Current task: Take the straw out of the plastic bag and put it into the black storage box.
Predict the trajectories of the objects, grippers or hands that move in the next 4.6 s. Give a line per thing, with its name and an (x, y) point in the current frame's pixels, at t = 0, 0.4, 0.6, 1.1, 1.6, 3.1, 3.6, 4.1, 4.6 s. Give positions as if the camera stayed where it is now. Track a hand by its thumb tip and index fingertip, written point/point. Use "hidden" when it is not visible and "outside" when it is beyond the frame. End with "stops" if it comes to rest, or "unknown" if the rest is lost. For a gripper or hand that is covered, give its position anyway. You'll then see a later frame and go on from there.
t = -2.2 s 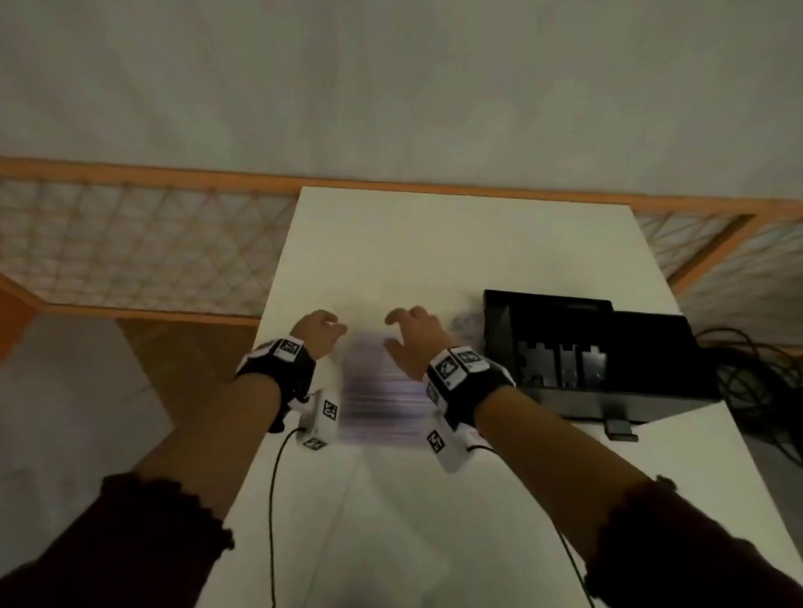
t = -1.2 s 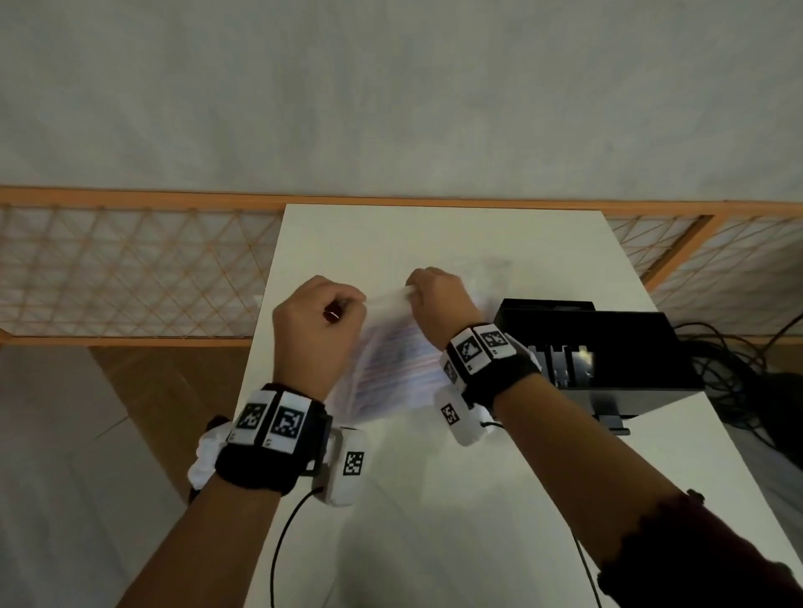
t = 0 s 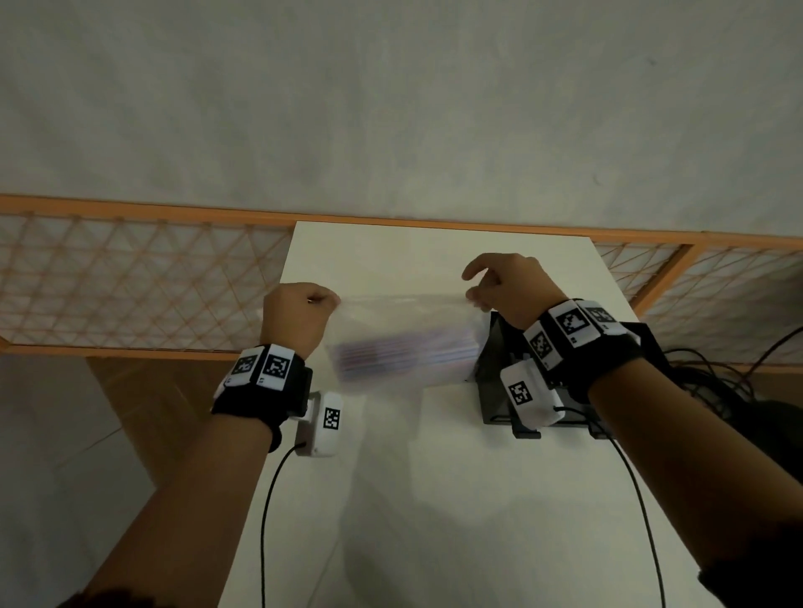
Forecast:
clear plastic bag: (401, 336) (412, 348) (417, 345) (388, 355) (399, 344) (647, 319) (641, 366) (645, 324) (621, 315)
bundle of pink and blue striped straws: (405, 356) (412, 360) (414, 355) (386, 370) (402, 368) (642, 347) (639, 381) (649, 332) (626, 333)
left hand: (331, 295)/(334, 295) (317, 318)/(356, 320) (330, 333)/(368, 338) (316, 309)/(327, 307) (347, 356)/(352, 287) (590, 338)/(563, 276) (551, 335)/(557, 354) (538, 302)/(532, 286) (539, 305)/(544, 307)
right hand: (471, 290)/(465, 287) (499, 308)/(478, 315) (500, 288)/(475, 297) (465, 321)/(453, 328) (441, 334)/(449, 333) (681, 258)/(664, 256) (688, 461)/(643, 352) (643, 342)/(623, 295) (621, 333)/(619, 311)

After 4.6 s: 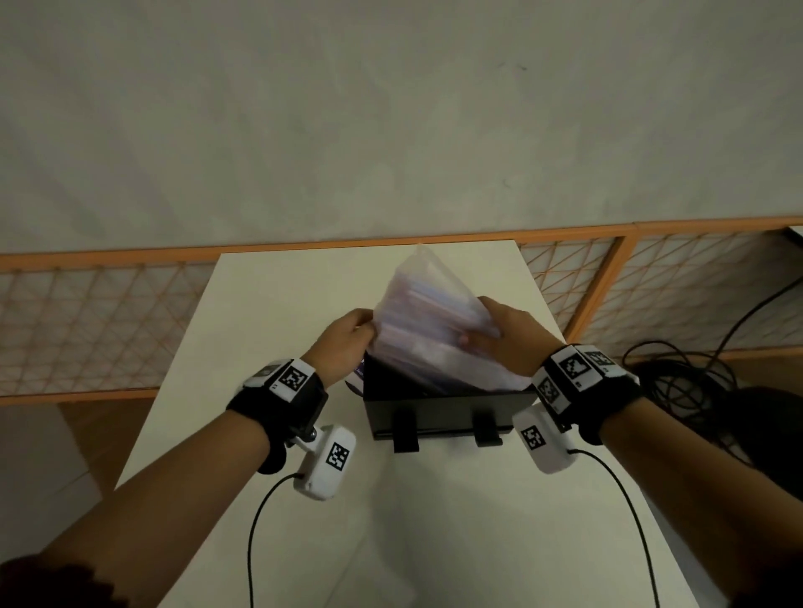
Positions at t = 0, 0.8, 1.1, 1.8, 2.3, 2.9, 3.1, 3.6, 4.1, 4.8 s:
clear plastic bag: (433, 321) (440, 323) (441, 314) (443, 320) (450, 329) (455, 329) (453, 321) (449, 329) (461, 309) (460, 326)
bundle of pink and blue striped straws: (439, 338) (443, 342) (444, 342) (438, 354) (451, 360) (439, 360) (432, 358) (424, 358) (445, 359) (434, 361)
left hand: (375, 318)/(387, 319) (380, 362)/(372, 313) (401, 354)/(375, 299) (409, 284)/(423, 282) (415, 327)/(399, 289) (371, 307)/(384, 313) (354, 307)/(371, 311) (366, 318)/(371, 317) (377, 308)/(376, 295) (374, 322)/(390, 328)
right hand: (458, 338)/(466, 315) (474, 300)/(464, 295) (493, 270)/(475, 277) (505, 349)/(496, 330) (466, 324)/(468, 306) (479, 302)/(483, 288) (464, 370)/(472, 320) (456, 369)/(470, 340) (501, 295)/(503, 319) (484, 363)/(482, 350)

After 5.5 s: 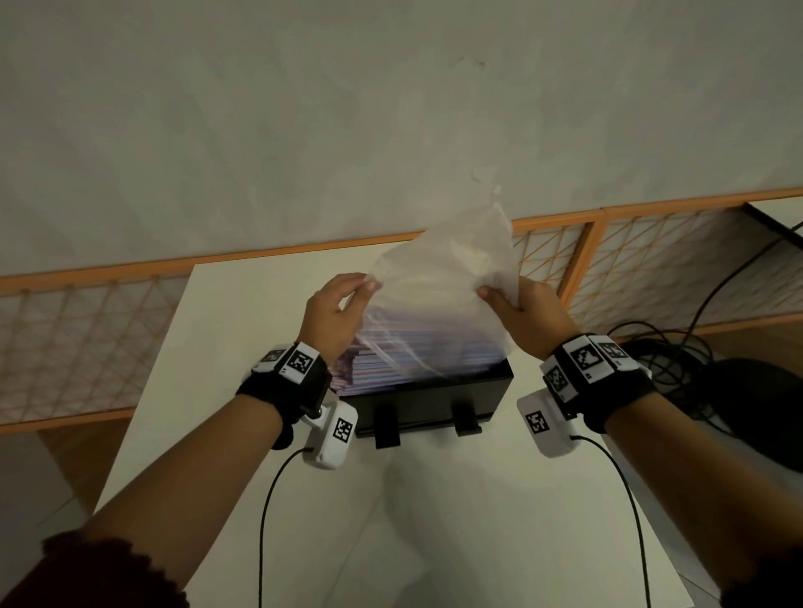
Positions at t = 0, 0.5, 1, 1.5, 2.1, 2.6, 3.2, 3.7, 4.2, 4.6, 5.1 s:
clear plastic bag: (442, 291) (459, 285) (479, 279) (490, 279) (466, 286) (482, 279) (481, 286) (498, 279) (489, 283) (502, 279) (509, 277)
left hand: (372, 282)/(378, 276) (412, 400)/(387, 288) (402, 389)/(391, 281) (419, 393)/(417, 276) (405, 292)/(410, 286) (385, 308)/(391, 307) (418, 275)/(413, 282) (432, 301)/(429, 295) (434, 401)/(446, 320) (440, 403)/(443, 327) (445, 397)/(441, 331)
right hand: (480, 285)/(489, 303) (499, 272)/(498, 290) (527, 263)/(521, 279) (537, 267)/(531, 282) (471, 298)/(500, 271) (515, 296)/(505, 295) (468, 315)/(499, 327) (482, 300)/(487, 305) (481, 308)/(482, 324) (495, 308)/(491, 319) (502, 301)/(507, 323)

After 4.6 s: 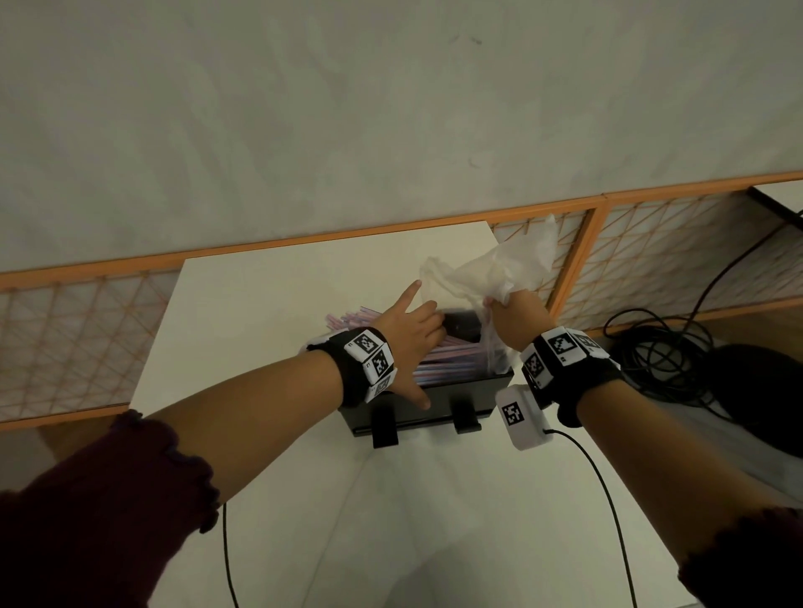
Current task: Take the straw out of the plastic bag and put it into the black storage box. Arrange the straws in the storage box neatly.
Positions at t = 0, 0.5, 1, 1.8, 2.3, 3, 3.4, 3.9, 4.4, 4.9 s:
clear plastic bag: (502, 273) (509, 272) (509, 272) (515, 260) (560, 222) (285, 256) (262, 377) (244, 364) (237, 363) (237, 363)
bundle of pink and blue striped straws: (424, 359) (424, 356) (421, 355) (428, 352) (422, 353) (391, 354) (379, 352) (390, 352) stops
left hand: (438, 403)/(440, 323) (444, 397)/(439, 328) (437, 311)/(432, 263) (453, 373)/(438, 320) (448, 373)/(435, 317) (285, 261)/(266, 214) (314, 368)/(302, 353) (279, 349)/(252, 324) (343, 315)/(337, 301) (408, 334)/(368, 264)
right hand: (495, 303)/(490, 314) (501, 296)/(507, 318) (497, 294)/(490, 310) (507, 283)/(505, 301) (545, 227)/(545, 248) (393, 276)/(402, 256) (382, 371)/(408, 317) (430, 368)/(435, 314) (417, 381)/(414, 342) (416, 364)/(407, 332)

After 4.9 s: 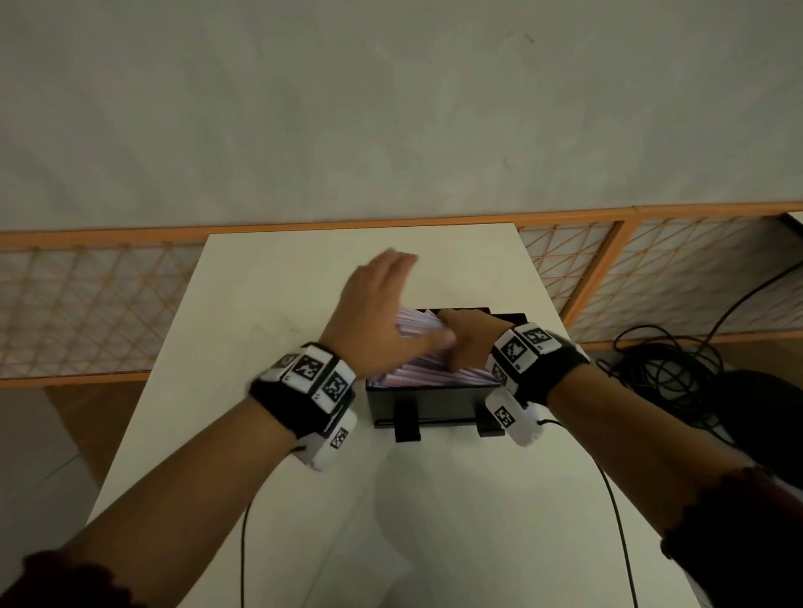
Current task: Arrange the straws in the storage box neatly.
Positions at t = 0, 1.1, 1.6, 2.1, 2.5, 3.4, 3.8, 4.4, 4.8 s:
bundle of pink and blue striped straws: (424, 351) (455, 351) (445, 362) (437, 370) (436, 367) (453, 365) (441, 367) (437, 374) (441, 375)
left hand: (454, 331)/(414, 256) (430, 403)/(442, 311) (418, 413)/(430, 323) (411, 421)/(424, 343) (417, 417)/(423, 337) (421, 399)/(426, 328) (426, 405)/(429, 331) (419, 399)/(422, 335) (428, 401)/(433, 343)
right hand: (446, 361)/(438, 328) (470, 428)/(475, 383) (452, 431)/(462, 383) (449, 447)/(463, 388) (467, 410)/(477, 369) (534, 321)/(542, 305) (513, 342)/(503, 337) (474, 354)/(473, 360) (516, 351)/(515, 330)

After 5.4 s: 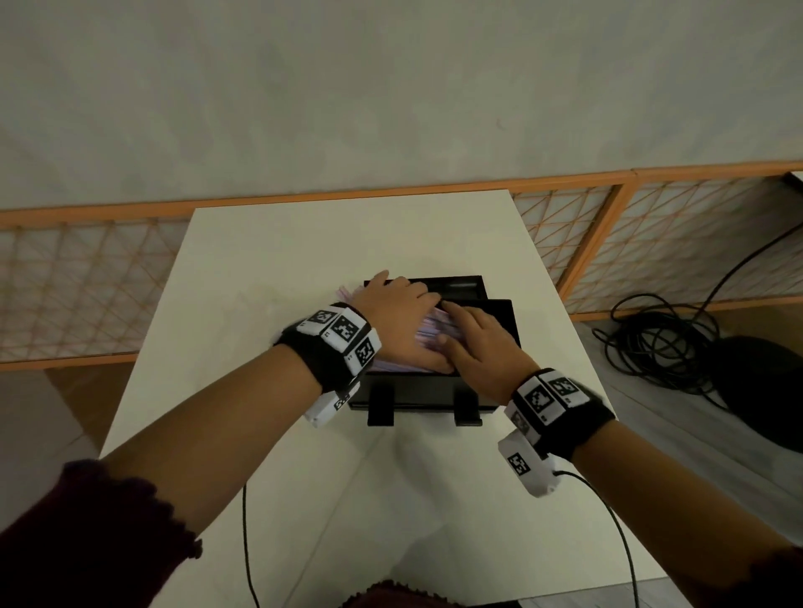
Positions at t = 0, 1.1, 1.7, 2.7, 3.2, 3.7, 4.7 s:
bundle of pink and blue striped straws: (424, 330) (415, 335) (434, 338) (433, 332) (437, 329) (436, 331) (448, 324)
left hand: (454, 364)/(436, 302) (423, 400)/(424, 298) (408, 391)/(413, 300) (408, 383)/(423, 285) (408, 383)/(422, 283) (407, 382)/(422, 283) (439, 370)/(417, 286)
right hand: (438, 336)/(444, 302) (421, 353)/(435, 304) (453, 413)/(472, 384) (440, 395)/(467, 349) (454, 387)/(467, 350) (462, 395)/(470, 362) (477, 337)/(483, 307)

